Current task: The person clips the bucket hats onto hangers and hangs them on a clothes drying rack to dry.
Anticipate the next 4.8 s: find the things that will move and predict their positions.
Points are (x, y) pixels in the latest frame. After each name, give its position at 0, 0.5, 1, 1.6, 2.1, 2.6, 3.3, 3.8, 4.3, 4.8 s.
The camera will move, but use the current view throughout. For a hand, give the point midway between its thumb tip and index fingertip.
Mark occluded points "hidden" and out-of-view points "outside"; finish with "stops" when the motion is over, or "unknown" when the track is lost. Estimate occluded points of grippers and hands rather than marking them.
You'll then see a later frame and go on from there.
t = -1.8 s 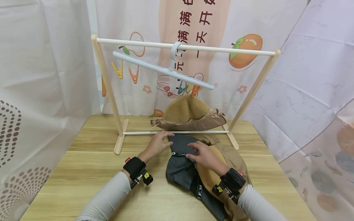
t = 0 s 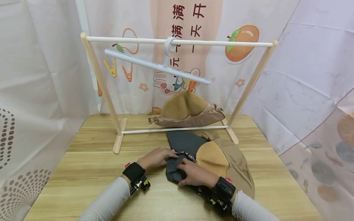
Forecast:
left hand: (175, 160) (176, 162) (177, 163) (176, 163) (177, 163) (176, 163) (178, 162) (180, 159) (183, 158) (183, 154)
right hand: (180, 178) (179, 181) (180, 182) (181, 179) (181, 179) (183, 178) (188, 173) (193, 169) (195, 163) (195, 160)

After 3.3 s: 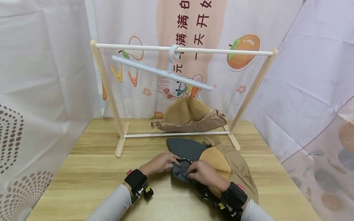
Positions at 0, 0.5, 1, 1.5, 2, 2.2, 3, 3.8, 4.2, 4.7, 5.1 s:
dark gray bucket hat: (189, 163) (190, 163) (192, 164) (193, 165) (194, 163) (194, 163) (195, 163) (191, 161) (190, 160) (186, 159) (183, 158)
left hand: (179, 166) (182, 163) (185, 162) (185, 158) (185, 152) (184, 150) (180, 142) (175, 133) (176, 130) (174, 127) (172, 124)
right hand: (190, 177) (194, 173) (197, 168) (197, 164) (197, 160) (198, 157) (199, 148) (196, 140) (195, 139) (192, 137) (189, 136)

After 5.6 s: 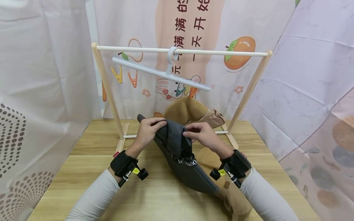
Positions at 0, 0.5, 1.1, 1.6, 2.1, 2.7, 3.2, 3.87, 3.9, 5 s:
dark gray bucket hat: (180, 155) (179, 154) (178, 150) (177, 149) (177, 146) (176, 141) (175, 139) (175, 136) (175, 136) (169, 130)
left hand: (170, 121) (169, 120) (170, 117) (169, 115) (169, 113) (168, 110) (167, 109) (170, 108) (170, 108) (164, 103)
right hand: (186, 133) (186, 133) (186, 128) (185, 127) (187, 126) (187, 122) (183, 119) (184, 114) (184, 114) (184, 100)

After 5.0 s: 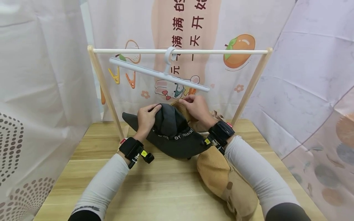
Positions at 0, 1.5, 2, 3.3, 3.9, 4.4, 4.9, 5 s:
dark gray bucket hat: (169, 131) (168, 129) (168, 129) (172, 128) (171, 125) stops
left hand: (163, 104) (163, 103) (163, 103) (172, 98) stops
right hand: (183, 100) (177, 90) (179, 85) (175, 92) (174, 92) (174, 94) (176, 94) (177, 95)

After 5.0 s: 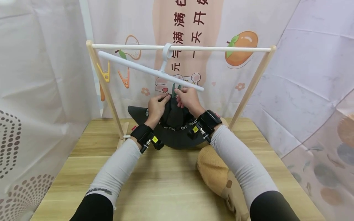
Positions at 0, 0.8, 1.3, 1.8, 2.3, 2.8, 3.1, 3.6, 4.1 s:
left hand: (173, 95) (169, 96) (163, 96) (163, 97) (164, 103) (165, 111) (166, 116) (168, 122) (173, 126)
right hand: (178, 93) (181, 94) (185, 97) (188, 100) (189, 106) (192, 114) (194, 119) (198, 128) (201, 137)

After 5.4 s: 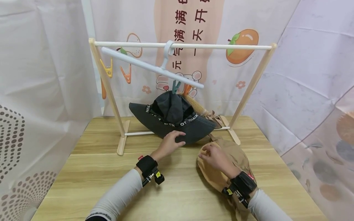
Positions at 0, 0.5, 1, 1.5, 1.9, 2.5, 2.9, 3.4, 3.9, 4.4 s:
left hand: (188, 139) (195, 146) (202, 154) (207, 156) (208, 157) (209, 159) (209, 162) (210, 164) (211, 159) (211, 159)
right hand: (205, 154) (207, 163) (210, 173) (208, 180) (208, 181) (207, 184) (211, 181) (219, 173) (220, 170) (223, 162)

